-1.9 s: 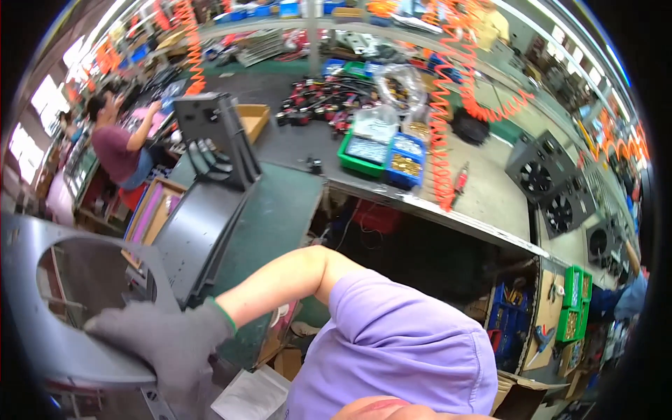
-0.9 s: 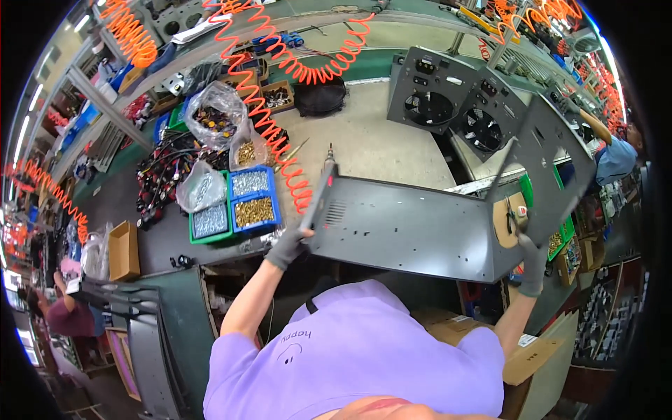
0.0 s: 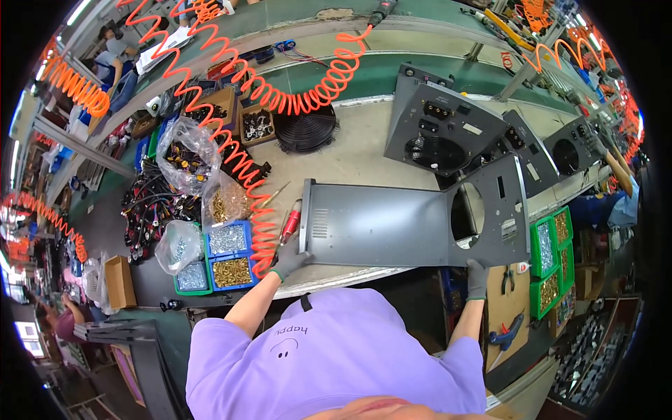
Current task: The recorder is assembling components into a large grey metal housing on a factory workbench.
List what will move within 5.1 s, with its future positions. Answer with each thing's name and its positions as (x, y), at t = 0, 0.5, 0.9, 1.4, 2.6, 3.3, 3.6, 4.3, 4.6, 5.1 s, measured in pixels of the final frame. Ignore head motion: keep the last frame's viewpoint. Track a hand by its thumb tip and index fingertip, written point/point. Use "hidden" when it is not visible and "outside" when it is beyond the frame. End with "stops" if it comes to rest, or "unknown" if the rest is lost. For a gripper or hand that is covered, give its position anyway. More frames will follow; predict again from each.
red terminal connector with cap: hidden hidden hidden hidden hidden hidden hidden (284, 232) (384, 222) (363, 208)
black terminal connector with cap: (171, 306) (171, 306) (171, 306) (171, 306) (171, 306) (168, 269) (185, 262) (275, 226) (321, 223) (394, 219)
left hand: (310, 255)/(306, 233) (312, 257)/(300, 240) (297, 224)/(294, 225) (308, 230)/(300, 232) (162, 300)/(157, 305) (170, 253)/(166, 254) (176, 247)/(169, 248) (279, 239)/(279, 223) (360, 211)/(351, 195) (349, 213)/(343, 209)
right hand: (470, 262)/(477, 250) (447, 258)/(448, 257) (447, 259)/(447, 256) (450, 259)/(451, 256) (361, 235)/(363, 231) (338, 227)/(340, 224) (326, 231)/(327, 229) (286, 224)/(288, 216) (397, 218)/(384, 223) (381, 206)/(372, 200)

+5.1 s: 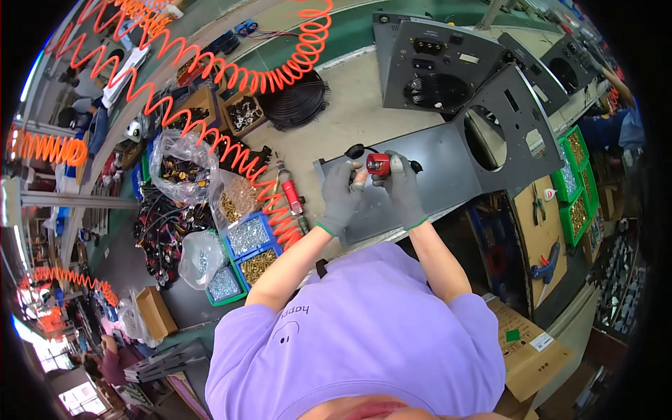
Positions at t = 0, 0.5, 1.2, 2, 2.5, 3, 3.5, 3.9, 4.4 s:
red terminal connector with cap: (378, 164) (364, 166) (348, 166) (331, 177) (333, 189) (332, 192) (329, 194) stops
left hand: (365, 172)/(358, 169) (353, 174)/(348, 167) (335, 171)/(335, 166) (337, 179)/(339, 169) (340, 195)/(337, 178) (337, 197)/(335, 187) (336, 199)/(333, 190) (337, 198)/(333, 189) (333, 200)/(328, 191)
right hand: (397, 156)/(385, 152) (376, 165)/(367, 159) (362, 165)/(356, 158) (349, 177)/(351, 168) (347, 185)/(348, 177) (349, 191)/(348, 175) (348, 192)/(346, 175) (345, 193)/(343, 176) (338, 191)/(334, 183)

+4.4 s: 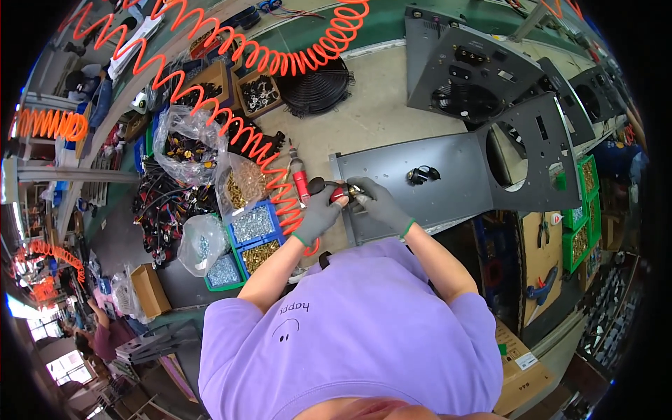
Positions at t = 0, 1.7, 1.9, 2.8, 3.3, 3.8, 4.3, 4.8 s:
red terminal connector with cap: (339, 194) (328, 175) stops
left hand: (346, 200)/(342, 188) (332, 178)/(334, 173) (331, 180)/(327, 178) (342, 182)/(329, 180) stops
right hand: (354, 192)/(350, 182) (345, 177)/(344, 171) (346, 175)/(346, 171) (341, 169)/(344, 167) (343, 168)/(343, 167) (343, 172)/(339, 168) (347, 172)/(344, 165) (346, 170)/(345, 175)

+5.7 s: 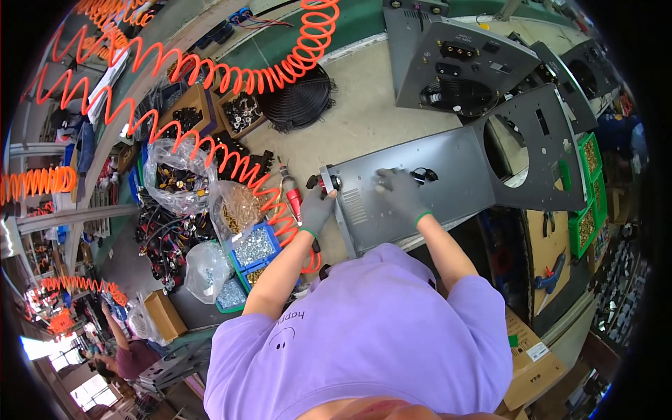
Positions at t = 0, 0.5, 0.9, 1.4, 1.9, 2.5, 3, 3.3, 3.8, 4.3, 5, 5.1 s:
black terminal connector with cap: (422, 175) (371, 182) (359, 194) (354, 188) (351, 187) (354, 194) (359, 195) (353, 200) (353, 209) (357, 214) stops
left hand: (335, 192)/(323, 196) (358, 199)/(345, 181) (357, 206)/(350, 183) (348, 194)/(341, 189) (344, 194)/(339, 188) (354, 205)/(346, 181) (362, 209)/(352, 183) (358, 213)/(350, 189) (358, 223)/(349, 198) (358, 226)/(350, 205) stops
right hand: (381, 188)/(380, 174) (380, 172)/(374, 174) (360, 174)/(358, 188) (360, 174)/(361, 181) (357, 174)/(359, 183) (357, 174)/(359, 189) (363, 181)/(370, 187) (365, 195)/(366, 187) (364, 212)/(361, 194) (364, 210)/(365, 199) (361, 218)/(359, 202) (361, 214)/(360, 203)

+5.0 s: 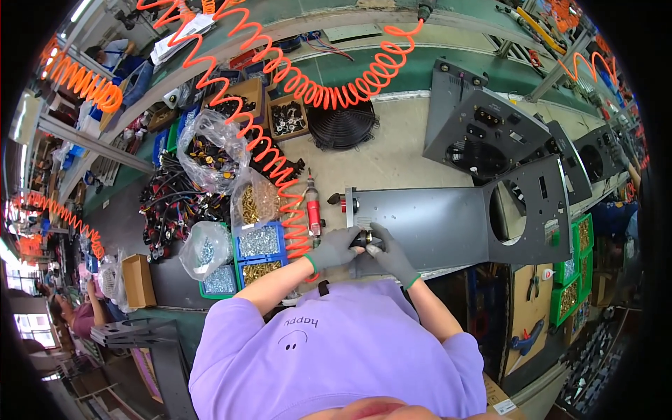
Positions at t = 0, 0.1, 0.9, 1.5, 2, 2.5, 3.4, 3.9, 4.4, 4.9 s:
black terminal connector with cap: (363, 239) (363, 241) (360, 247) (329, 256) (342, 262) (347, 265) (355, 262) stops
left hand: (363, 251)/(362, 230) (364, 251)/(363, 230) (362, 257)/(362, 236) (334, 266)/(331, 255) (345, 267)/(347, 255) (353, 270)/(337, 261) stops
right hand: (371, 241)/(372, 227) (371, 238)/(371, 230) (364, 242)/(367, 236) (381, 246)/(374, 252) (356, 260)/(354, 258) (361, 254)/(358, 255) (357, 258)/(357, 252) (364, 259)/(362, 250) stops

